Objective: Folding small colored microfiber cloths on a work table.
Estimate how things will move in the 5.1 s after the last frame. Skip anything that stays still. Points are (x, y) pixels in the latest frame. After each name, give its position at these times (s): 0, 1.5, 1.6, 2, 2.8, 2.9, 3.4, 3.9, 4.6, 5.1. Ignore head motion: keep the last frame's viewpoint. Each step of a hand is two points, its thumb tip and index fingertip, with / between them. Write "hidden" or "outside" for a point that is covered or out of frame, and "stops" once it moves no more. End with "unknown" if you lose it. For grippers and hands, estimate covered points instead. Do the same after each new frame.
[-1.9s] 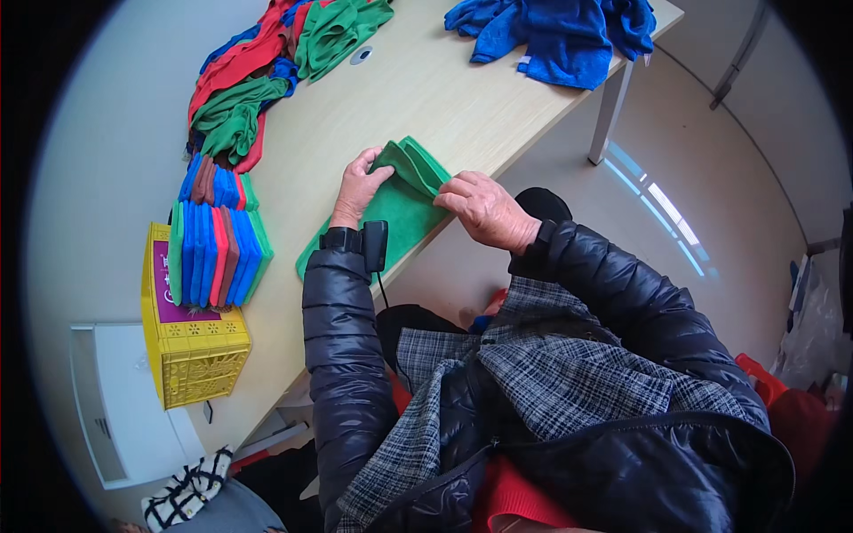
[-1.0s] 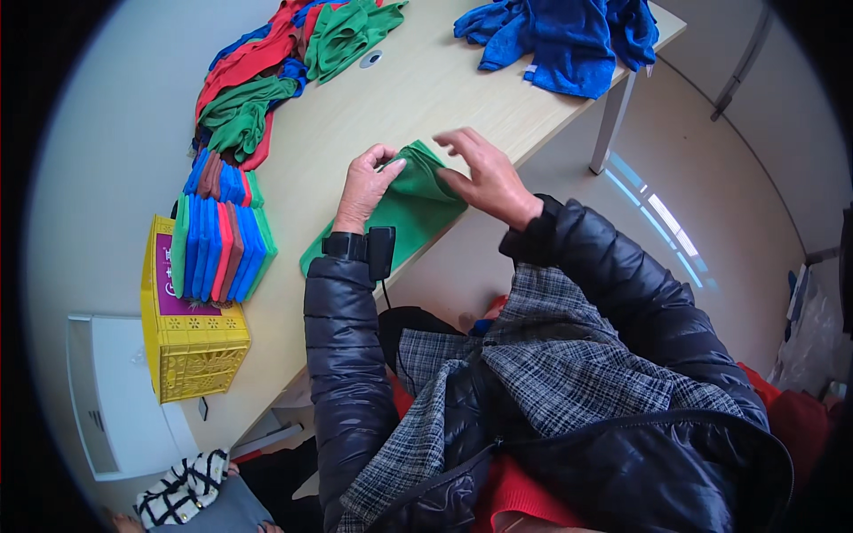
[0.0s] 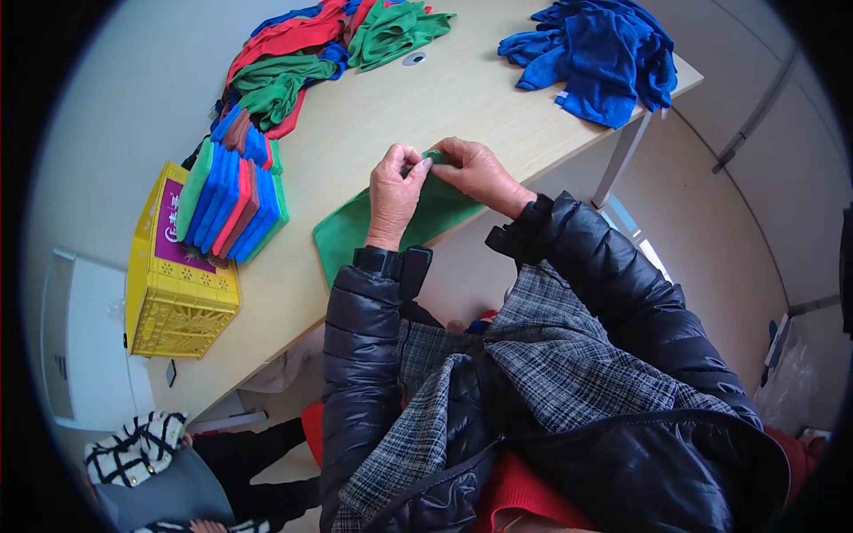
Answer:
green microfiber cloth: (426, 211) (353, 144) (368, 167) (322, 87) (385, 197) stops
left hand: (427, 160)/(418, 162) (212, 192)/(206, 189) (219, 177)/(214, 176) (215, 149)/(207, 150) (331, 292)/(327, 287) (331, 285)/(325, 283) (361, 266)/(352, 246) (367, 208)/(348, 190) (362, 171)/(351, 157) (337, 205)/(317, 193)
right hand: (434, 168)/(429, 161) outside (421, 6)/(414, 3) outside (494, 196)/(492, 194) (476, 192)/(476, 190) (435, 250)/(415, 231) (381, 194)/(375, 165) (384, 154)/(383, 129) (438, 140)/(440, 111)

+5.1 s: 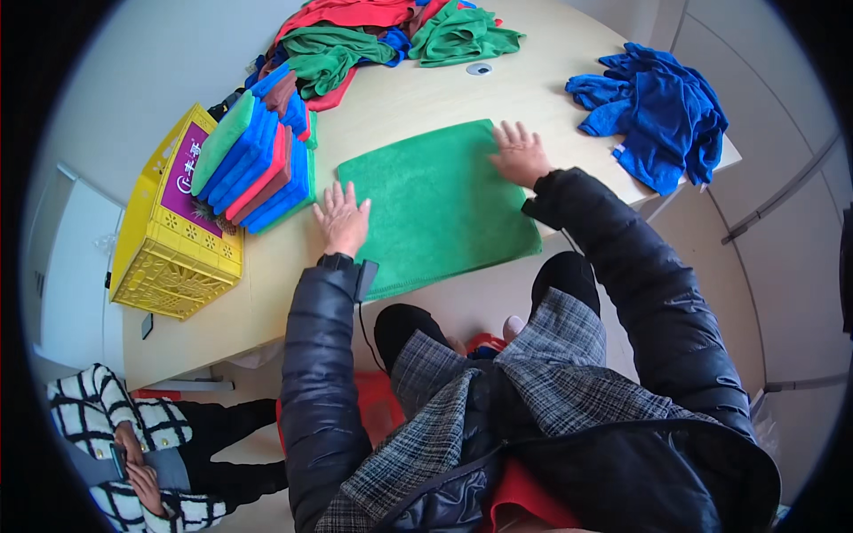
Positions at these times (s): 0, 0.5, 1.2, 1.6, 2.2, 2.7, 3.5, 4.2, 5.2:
green microfiber cloth: (433, 207) (433, 207) (437, 216) (436, 215) (434, 217) (432, 221) (437, 243) (427, 210) (424, 212)
left hand: (368, 200)/(349, 182) (382, 256)/(366, 232) (359, 297)/(354, 288) (357, 294)/(354, 287) (350, 284)/(348, 282) (369, 306)/(362, 294) (353, 328)/(348, 321) (342, 221)/(336, 218) (346, 249)/(326, 231)
right hand: (489, 159)/(497, 130) (494, 214)/(499, 184) (467, 272)/(460, 256) (417, 281)/(417, 277) (416, 284)/(413, 279) (430, 301)/(421, 287) (545, 249)/(527, 235) (489, 169)/(494, 167) (506, 182)/(512, 171)

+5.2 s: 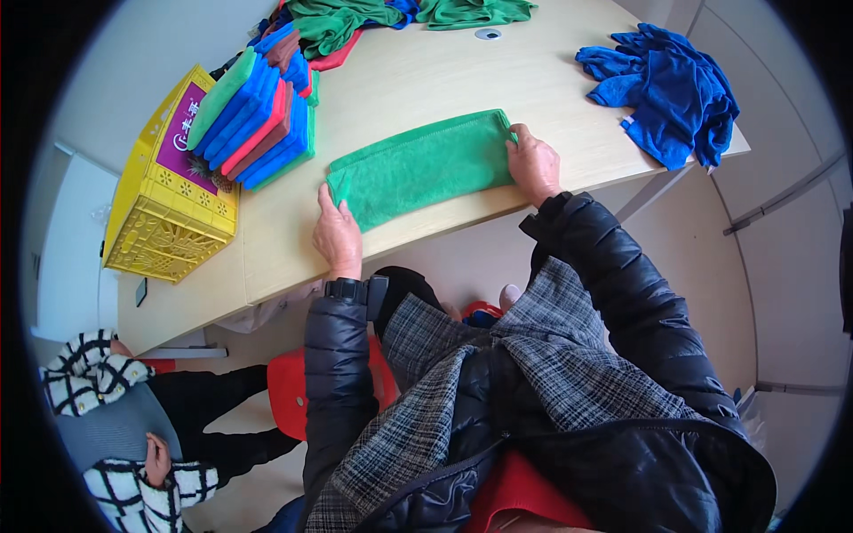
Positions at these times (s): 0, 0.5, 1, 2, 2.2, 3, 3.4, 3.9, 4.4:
green microfiber cloth: (424, 168) (430, 177) (430, 177) (430, 177) (430, 177) (419, 178) (443, 165) (454, 165) (459, 166)
left hand: (342, 204)/(322, 186) (347, 208)/(328, 188) (391, 233)/(381, 213) (358, 188)/(335, 175) (357, 194)/(334, 196) (338, 178)/(345, 169) (414, 133)/(412, 130) (471, 140)/(458, 146) (437, 187)/(436, 171)
right hand: (510, 144)/(516, 133) (519, 152)/(520, 144) (484, 204)/(484, 171) (479, 154)/(487, 128) (487, 156)/(494, 128) (412, 184)/(417, 153) (424, 231)/(418, 206) (438, 262)/(432, 236) (444, 261)/(433, 223)

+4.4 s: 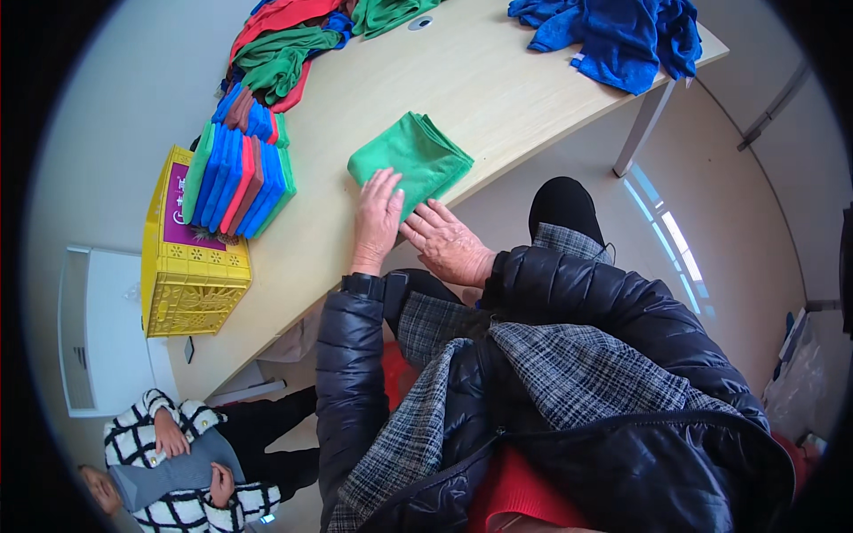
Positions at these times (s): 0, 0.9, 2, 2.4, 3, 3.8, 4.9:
green microfiber cloth: (412, 163) (403, 173) (400, 180) (411, 179) (405, 178) (407, 174) (391, 181)
left hand: (397, 189)/(393, 175) (382, 174)/(365, 157) (428, 213)/(393, 194) (394, 202)/(378, 184) (395, 195)/(374, 182) (408, 158)/(385, 140) (350, 206)/(337, 185)
right hand: (425, 255)/(403, 223) (403, 184)/(401, 152) (404, 187)/(395, 159) (401, 187)/(394, 154) (405, 183)/(394, 155) (405, 168)/(404, 135) (397, 223)/(397, 193)

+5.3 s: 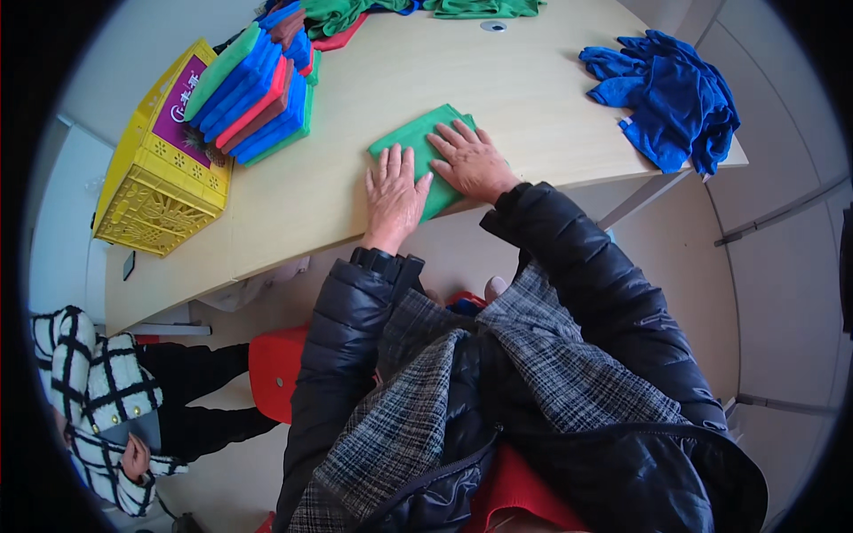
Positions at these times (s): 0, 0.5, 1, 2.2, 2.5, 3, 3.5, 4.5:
left hand: (428, 176)/(405, 149) (430, 213)/(419, 178) (412, 200)/(409, 177) (414, 210)/(411, 183) (412, 212)/(411, 180) (410, 215)/(409, 183) (413, 213)/(411, 184) (434, 177)/(412, 149)
right hand: (433, 166)/(432, 136) (442, 181)/(440, 139) (465, 177)/(449, 150) (412, 187)/(407, 157) (429, 170)/(429, 140) (446, 149)/(453, 117) unknown

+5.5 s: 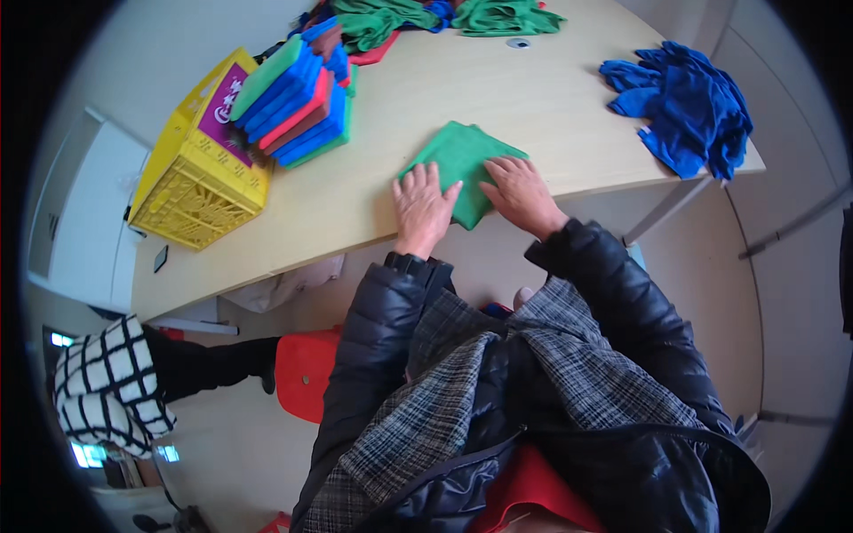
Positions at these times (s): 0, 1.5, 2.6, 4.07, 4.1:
green microfiber cloth: (464, 171) (465, 168) (431, 205) (332, 189) (326, 188)
left hand: (458, 186)/(433, 163) (449, 176)/(431, 154) (420, 230)/(425, 223) (337, 225)/(332, 221) (350, 222)/(348, 219)
right hand: (486, 185)/(488, 162) (462, 177)/(473, 147) (451, 227)/(449, 190) (647, 105)/(655, 101) (670, 102)/(681, 100)

